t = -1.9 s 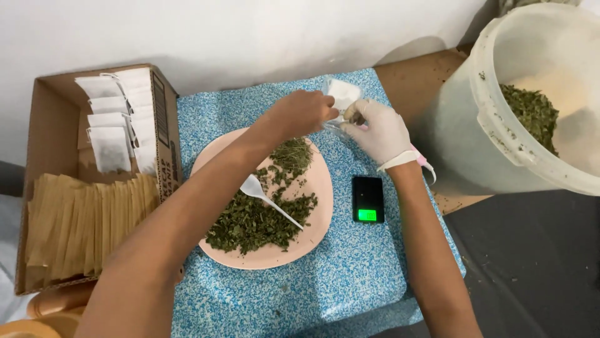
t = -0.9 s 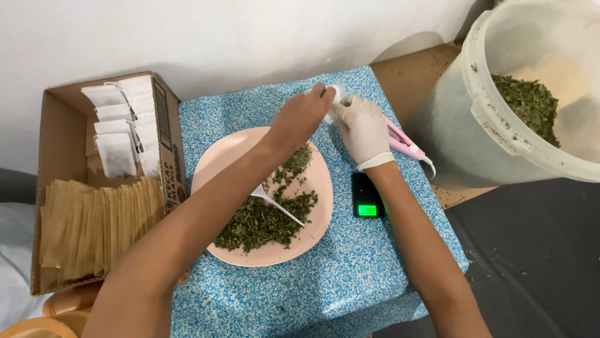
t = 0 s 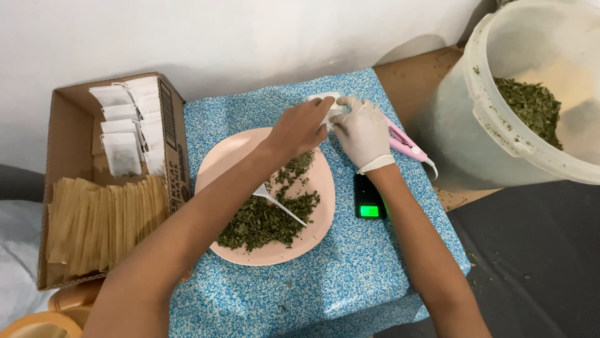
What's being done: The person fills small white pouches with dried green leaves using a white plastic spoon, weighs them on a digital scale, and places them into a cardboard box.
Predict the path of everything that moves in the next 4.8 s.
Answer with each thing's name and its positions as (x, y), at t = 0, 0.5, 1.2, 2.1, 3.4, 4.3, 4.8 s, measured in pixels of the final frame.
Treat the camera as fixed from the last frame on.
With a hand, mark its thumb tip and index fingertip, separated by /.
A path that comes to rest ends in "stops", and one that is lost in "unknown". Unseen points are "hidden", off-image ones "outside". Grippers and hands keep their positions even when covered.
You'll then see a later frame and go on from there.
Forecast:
small white pouch: hidden hidden hidden hidden (251, 169) (240, 182) (235, 183)
clear plastic packet of empty white pouches: (329, 105) (328, 106) (324, 104) (326, 101) (313, 108) stops
left hand: (322, 126)/(333, 106) (317, 125)/(328, 110) (312, 123)/(327, 106) (324, 130)/(328, 108) (256, 188)/(253, 181) (222, 194)/(223, 194) (218, 196)/(226, 193)
right hand: (338, 125)/(336, 124) (335, 126)/(333, 124) (333, 126)/(332, 122) (335, 120)/(335, 119) (265, 185)/(267, 177) (267, 170)/(262, 162) (259, 172)/(260, 167)

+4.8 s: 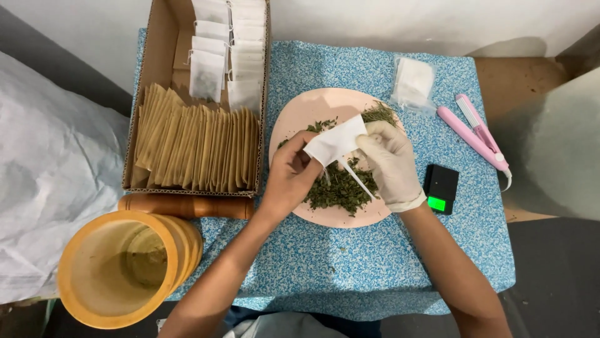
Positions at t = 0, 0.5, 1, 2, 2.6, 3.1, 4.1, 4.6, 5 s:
small white pouch: (335, 141) (327, 140) (328, 142) (332, 167) (337, 179) (329, 158) (345, 178) (337, 170) (330, 162)
white plastic spoon: (351, 172) (351, 172) (351, 172) (351, 172) (351, 172) (356, 179) (413, 171) (374, 167) (377, 144)
left hand: (319, 150)/(331, 149) (318, 153)/(308, 173) (316, 158)/(314, 136) (330, 158)/(335, 145) (360, 198)/(350, 148) (344, 174)/(329, 122) (361, 185)/(358, 148) (354, 176)/(346, 137) (348, 173)/(338, 127)
right hand: (357, 136)/(359, 132) (322, 173)/(329, 164) (325, 166)/(323, 165) (349, 149)/(346, 144) (344, 151)/(336, 142) (346, 168)/(352, 160) (431, 170)/(431, 171) (381, 168)/(375, 166) (382, 144)/(376, 139)

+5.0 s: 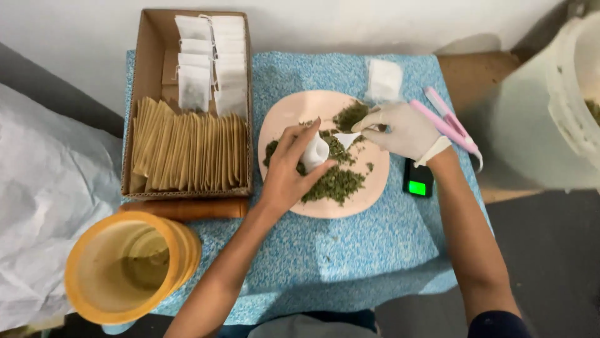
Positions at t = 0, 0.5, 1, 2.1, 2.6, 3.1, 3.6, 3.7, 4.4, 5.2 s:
small white pouch: (315, 152) (310, 150) (309, 145) (326, 166) (325, 160) (318, 152) (321, 154) (323, 155) (313, 147) (312, 144)
white plastic spoon: (357, 135) (354, 122) (346, 126) hidden hidden (328, 135) (327, 136) (331, 132) (359, 98) (344, 135)
left hand: (332, 161)/(319, 120) (330, 159)/(310, 116) (328, 158)/(309, 115) (343, 175)/(332, 137) (343, 176)/(325, 131) (333, 162)/(313, 126) (335, 167)/(316, 127) (331, 168)/(316, 130) (326, 157)/(306, 120) (324, 151)/(308, 120)
right hand: (362, 134)/(356, 130) (362, 119)/(355, 118) (360, 121)/(354, 124) (355, 138)/(347, 149) (362, 130)/(348, 143) (329, 133)/(350, 93) (336, 133)/(328, 128) (343, 129)/(341, 120) (394, 66)/(379, 77) (363, 120)/(361, 128)

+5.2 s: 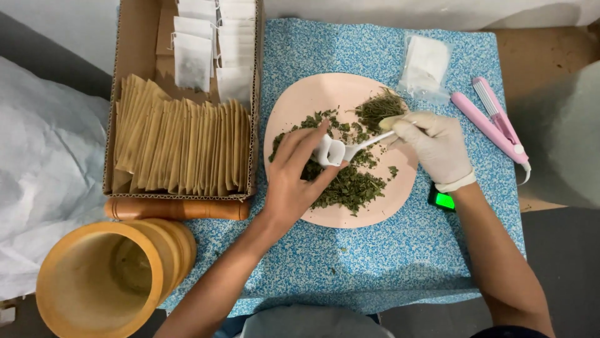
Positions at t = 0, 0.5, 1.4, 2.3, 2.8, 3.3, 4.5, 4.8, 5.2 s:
small white pouch: (328, 151) (325, 149) (331, 153) (329, 157) (340, 160) (347, 172) (336, 166) (333, 156) (325, 148)
white plastic spoon: (368, 142) (364, 143) (397, 127) (393, 137) (394, 150) (378, 161) (373, 154) (384, 150) (404, 111)
left hand: (342, 160)/(326, 122) (337, 157)/(318, 118) (346, 167)/(328, 120) (348, 169)/(327, 123) (354, 176)/(340, 133) (356, 183)/(351, 143) (350, 179)/(335, 133) (345, 170)/(329, 128) (333, 160)/(322, 125)
right hand: (394, 122)/(390, 130) (391, 124)/(383, 128) (446, 99)/(425, 105) (444, 110)/(428, 117) (434, 137)/(421, 141) (403, 149)/(396, 157) (408, 145)/(399, 139) (434, 135)/(404, 147) (456, 74)/(436, 87)

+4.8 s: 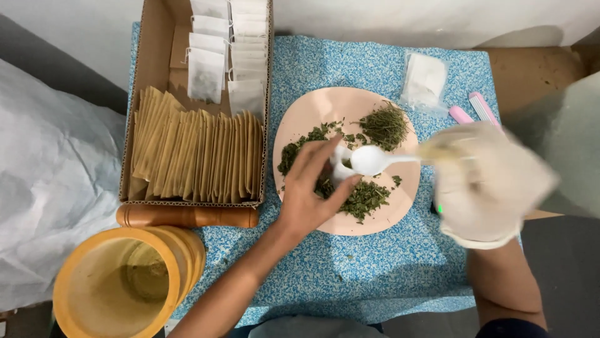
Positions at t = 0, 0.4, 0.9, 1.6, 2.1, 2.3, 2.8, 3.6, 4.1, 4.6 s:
small white pouch: (343, 165) (336, 158) (333, 156) (331, 160) (331, 162) (331, 162) (330, 162) (356, 177) (350, 182) (356, 190)
white plastic spoon: (396, 159) (410, 124) (354, 127) (382, 121) (381, 127) (379, 133) (417, 114) (382, 197) stops
left hand: (354, 179)/(339, 139) (343, 169)/(333, 136) (341, 162)/(325, 127) (343, 166)/(325, 128) (345, 169)/(327, 132) (344, 169)/(327, 133) (329, 157)/(320, 126) (338, 168)/(342, 126) (340, 165)/(346, 124) (356, 170)/(362, 177)
right hand: (444, 145)/(414, 157) (458, 91)/(440, 102) (382, 96)/(371, 107) (422, 71)/(407, 90) (426, 91)/(406, 102) (418, 107)/(405, 116) (486, 104)/(461, 118) (391, 217)/(400, 193) (356, 166)/(354, 169) (356, 181)/(358, 162)

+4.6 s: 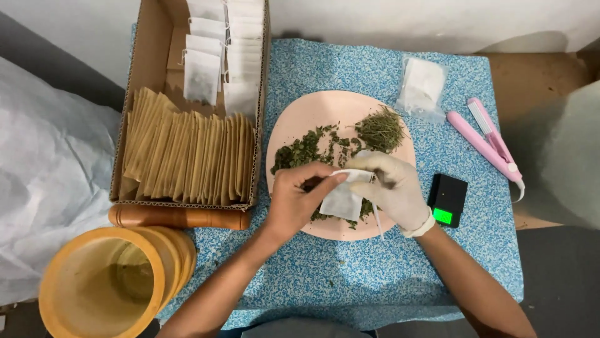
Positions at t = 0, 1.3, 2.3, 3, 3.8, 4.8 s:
small white pouch: (344, 195) (345, 188) (389, 188) (471, 189) (461, 190) (468, 188)
left hand: (344, 174)/(349, 182) (335, 168)/(341, 168) (376, 164)/(381, 180) (472, 173)/(464, 171) (451, 159)/(449, 156) (460, 167)/(456, 166)
right hand: (345, 186)/(347, 166) (352, 183)/(356, 179) (397, 165)/(399, 162) (484, 178)/(495, 169) (500, 177)/(503, 167) (488, 177)/(501, 160)

